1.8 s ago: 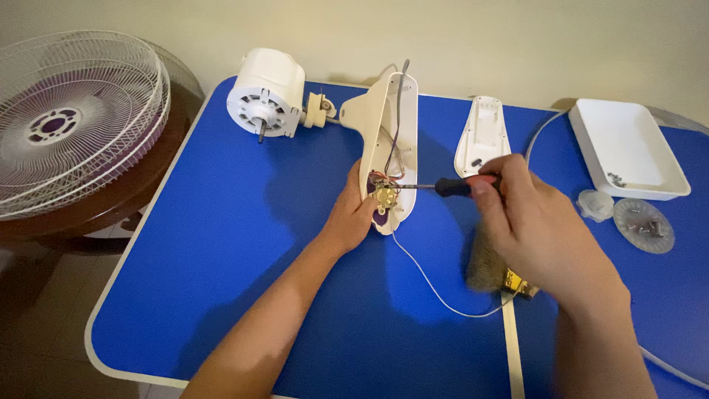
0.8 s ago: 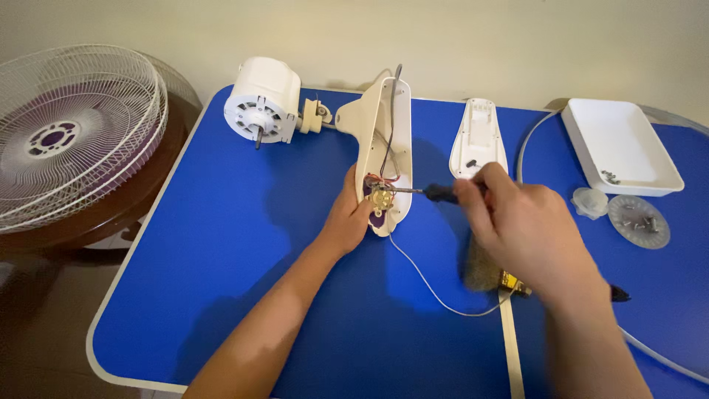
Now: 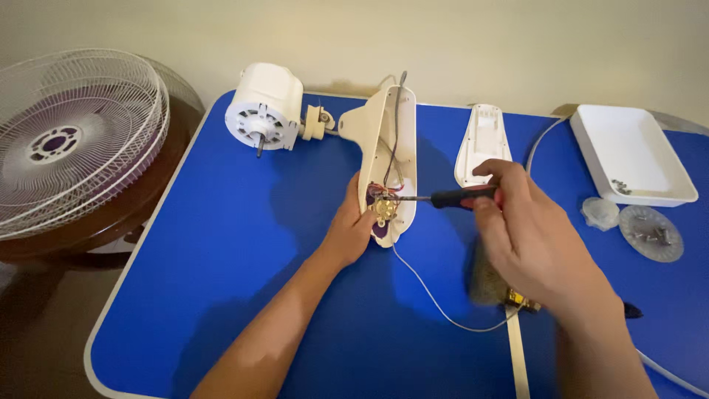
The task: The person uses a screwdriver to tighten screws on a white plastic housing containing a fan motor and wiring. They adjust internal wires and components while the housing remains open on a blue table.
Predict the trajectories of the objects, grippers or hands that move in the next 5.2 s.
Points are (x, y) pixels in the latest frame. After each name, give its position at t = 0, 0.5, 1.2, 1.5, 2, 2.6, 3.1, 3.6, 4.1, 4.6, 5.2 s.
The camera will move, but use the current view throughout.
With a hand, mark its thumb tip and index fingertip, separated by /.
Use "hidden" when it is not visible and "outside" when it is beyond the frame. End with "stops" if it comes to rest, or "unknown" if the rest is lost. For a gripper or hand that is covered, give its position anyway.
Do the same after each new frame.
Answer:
right hand: (472, 193)/(487, 172) (465, 194)/(478, 180) (464, 211)/(489, 218) (473, 200)/(491, 181) (477, 203)/(495, 168) (483, 204)/(489, 188) (463, 218)/(458, 195) (465, 227)/(474, 206) (459, 210)/(476, 181) (457, 195)/(477, 202) (463, 200)/(485, 199)

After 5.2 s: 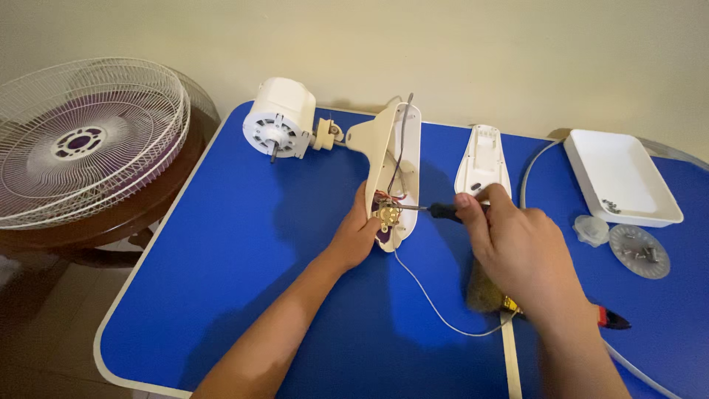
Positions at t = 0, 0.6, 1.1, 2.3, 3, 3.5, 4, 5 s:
black and red screwdriver: (439, 211) (445, 212) (445, 206) (442, 201) (442, 199) (443, 198) (447, 199) (432, 202)
right hand: (465, 205)/(486, 206) (470, 203)/(494, 208) (469, 191)/(493, 210) (461, 189)/(483, 198) (458, 187)/(483, 197) (462, 195)/(478, 192) (472, 200)/(488, 192) (442, 174)/(470, 219)

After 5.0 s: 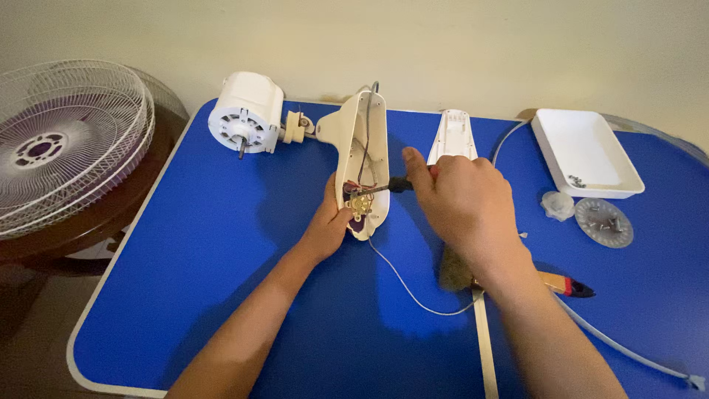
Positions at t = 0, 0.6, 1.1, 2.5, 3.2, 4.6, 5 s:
black and red screwdriver: (399, 185) (483, 169) (432, 198) hidden (405, 199) stops
white fan housing with motor: (352, 151) (351, 150) (351, 149) (352, 162) (345, 169) stops
grey power cable: (368, 125) (363, 123) (363, 122) (342, 126) (326, 132) (374, 147) (391, 139)
left hand: (349, 208)/(342, 167) (345, 210)/(334, 166) (342, 216)/(334, 164) (356, 221)/(342, 169) (336, 207)/(330, 159) (334, 202)/(320, 154) (338, 204)/(323, 158)
right hand: (405, 155)/(437, 199) (519, 177)/(508, 173) (441, 225)/(443, 203) (375, 151)/(377, 156) (371, 89)/(358, 110) (402, 207)/(399, 197) (388, 190)/(388, 183)

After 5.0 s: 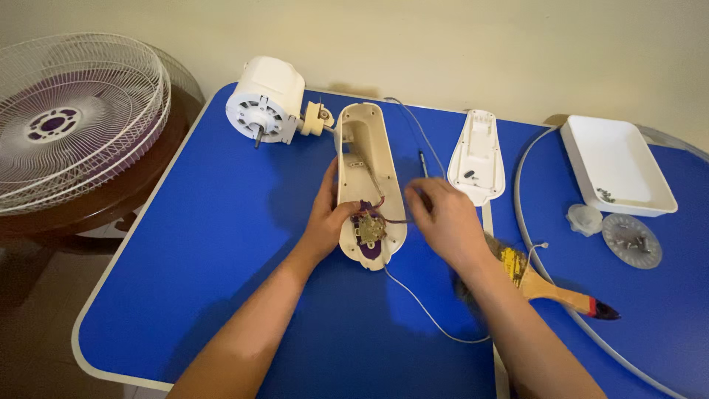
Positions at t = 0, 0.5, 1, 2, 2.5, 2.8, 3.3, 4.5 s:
white fan housing with motor: (366, 170) (357, 164) (354, 160) (354, 160) (357, 164) (357, 162) stops
left hand: (356, 206)/(344, 158) (359, 213)/(343, 158) (349, 201)/(332, 144) (346, 194)/(332, 147) (348, 200)/(335, 143) (348, 195)/(335, 145) (355, 180)/(337, 150) (357, 179)/(343, 167)
right hand: (409, 196)/(410, 189) (372, 174)/(377, 165) (362, 178)/(370, 179) (353, 207)/(359, 197) (386, 225)/(381, 177) (388, 234)/(379, 180) (382, 217)/(377, 182) (374, 213)/(369, 192)

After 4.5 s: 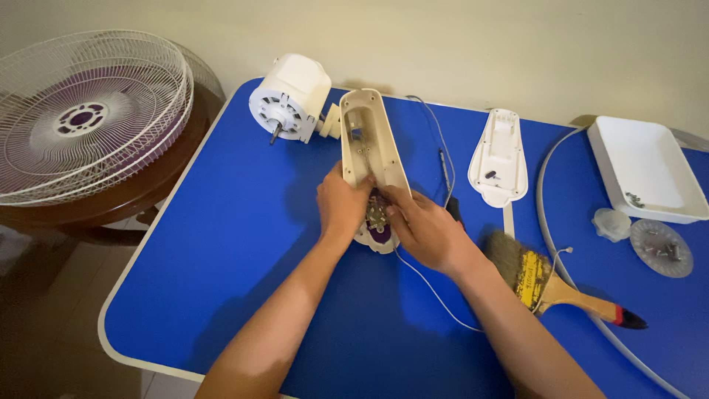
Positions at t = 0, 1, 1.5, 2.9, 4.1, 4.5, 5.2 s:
black and red screwdriver: (452, 205) (452, 205) (452, 205) (522, 181) (551, 217) stops
white fan housing with motor: (370, 155) (387, 151) (406, 141) stops
small metal screw: (497, 178) (490, 177) (487, 176) (438, 180) stops
left hand: (372, 175)/(358, 163) (390, 185)/(369, 150) (435, 177)/(432, 154) (434, 186)/(425, 180) (426, 181)/(434, 164) (427, 184)/(432, 165) (429, 188)/(434, 172)
right hand: (390, 210)/(384, 188) (490, 177)/(495, 172) (489, 171)/(479, 184) (525, 194)/(521, 186) (565, 222)/(563, 213) stops

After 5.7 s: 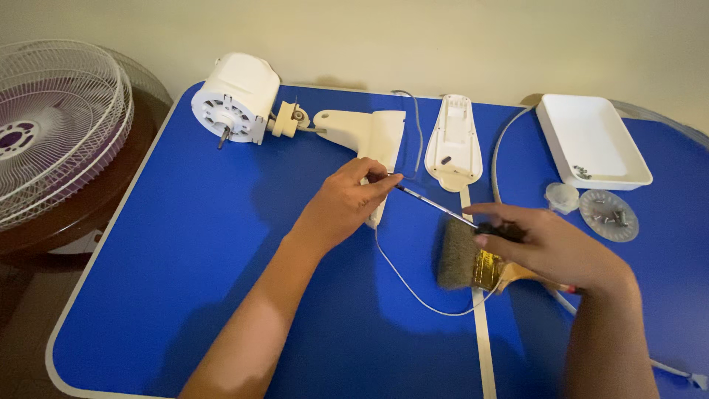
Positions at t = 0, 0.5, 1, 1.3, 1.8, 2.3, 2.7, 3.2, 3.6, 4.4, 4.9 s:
black and red screwdriver: (485, 229) (434, 219) (433, 223) (435, 223) (438, 225) (450, 236) (451, 222) (521, 189) (551, 176) (507, 198) (483, 201)
small black magnet: (445, 160) (445, 160) (445, 160) (445, 160) (445, 160) (445, 160) (445, 160) (445, 160) (451, 160) (470, 161) (464, 176)
small metal screw: (395, 184) (402, 195) (409, 206) (413, 207) hidden hidden hidden hidden (537, 153) (489, 170) (466, 177)
left hand: (387, 193)/(403, 178) (403, 208)/(417, 194) (408, 211)/(418, 181) (409, 213)/(413, 191) (411, 216)/(432, 183) (425, 222)/(444, 172) (436, 219)/(459, 166) (453, 154)/(467, 132) (447, 152)/(446, 154) (472, 172)/(470, 159) (457, 187)/(459, 176)
right hand: (469, 241)/(463, 211) (431, 223)/(420, 193) (440, 233)/(419, 200) (440, 232)/(420, 203) (451, 237)/(425, 209) (468, 251)/(422, 220) (465, 237)/(433, 208) (535, 204)/(518, 178) (558, 185)/(541, 157) (512, 206)/(491, 177) (489, 210)/(467, 178)

